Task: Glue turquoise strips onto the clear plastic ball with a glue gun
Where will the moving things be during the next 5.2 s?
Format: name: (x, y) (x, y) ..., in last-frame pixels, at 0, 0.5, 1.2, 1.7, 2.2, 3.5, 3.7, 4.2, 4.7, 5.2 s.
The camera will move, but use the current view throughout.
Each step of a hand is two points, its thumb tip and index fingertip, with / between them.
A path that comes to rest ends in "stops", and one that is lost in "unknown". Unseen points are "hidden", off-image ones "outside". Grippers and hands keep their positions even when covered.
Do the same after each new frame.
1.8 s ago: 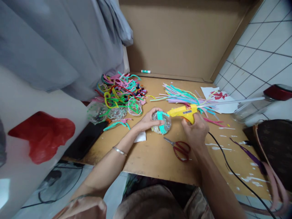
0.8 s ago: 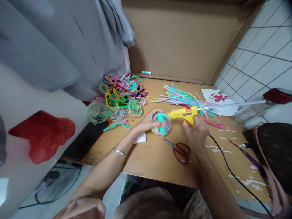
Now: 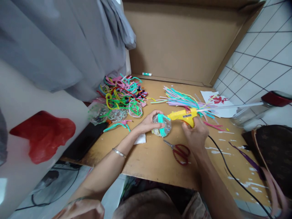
right hand: (185, 122)/(187, 122) (186, 122)/(188, 122) (186, 122)/(188, 122) (185, 119)/(191, 124) (184, 123)/(187, 124) (184, 123)/(185, 121) (184, 123)/(185, 121) (175, 122)/(174, 117) (172, 123)/(168, 122) (172, 123)/(169, 122)

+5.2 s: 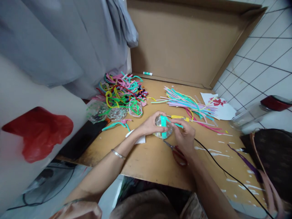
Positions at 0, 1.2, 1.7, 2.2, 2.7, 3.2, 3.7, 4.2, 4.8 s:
left hand: (167, 130)/(166, 117) (167, 130)/(166, 117) (167, 130)/(166, 118) (167, 129)/(167, 118) (168, 129)/(166, 118) (168, 128)/(167, 120) (168, 128)/(168, 121) (167, 141)/(168, 120) (167, 134)/(165, 117)

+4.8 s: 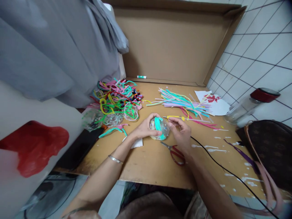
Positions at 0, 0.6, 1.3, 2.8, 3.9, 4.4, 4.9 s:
yellow hot glue gun: (177, 118) (177, 118) (177, 118) (186, 109) (177, 115) stops
right hand: (169, 124)/(168, 120) (167, 128)/(160, 126) (182, 119)/(179, 117) (184, 116)/(188, 116) (178, 121)/(182, 116) stops

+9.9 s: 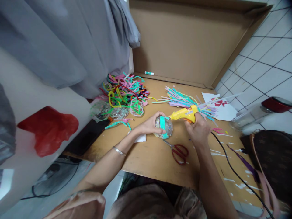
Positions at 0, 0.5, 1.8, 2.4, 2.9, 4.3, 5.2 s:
yellow hot glue gun: (186, 114) (185, 113) (186, 114) (186, 114) (184, 115) (178, 124) (178, 124)
right hand: (186, 119)/(189, 118) (187, 120)/(190, 118) (188, 119)/(190, 118) (187, 120)/(190, 117) (183, 121)/(186, 121) (170, 123)/(169, 121) (173, 124)/(172, 125)

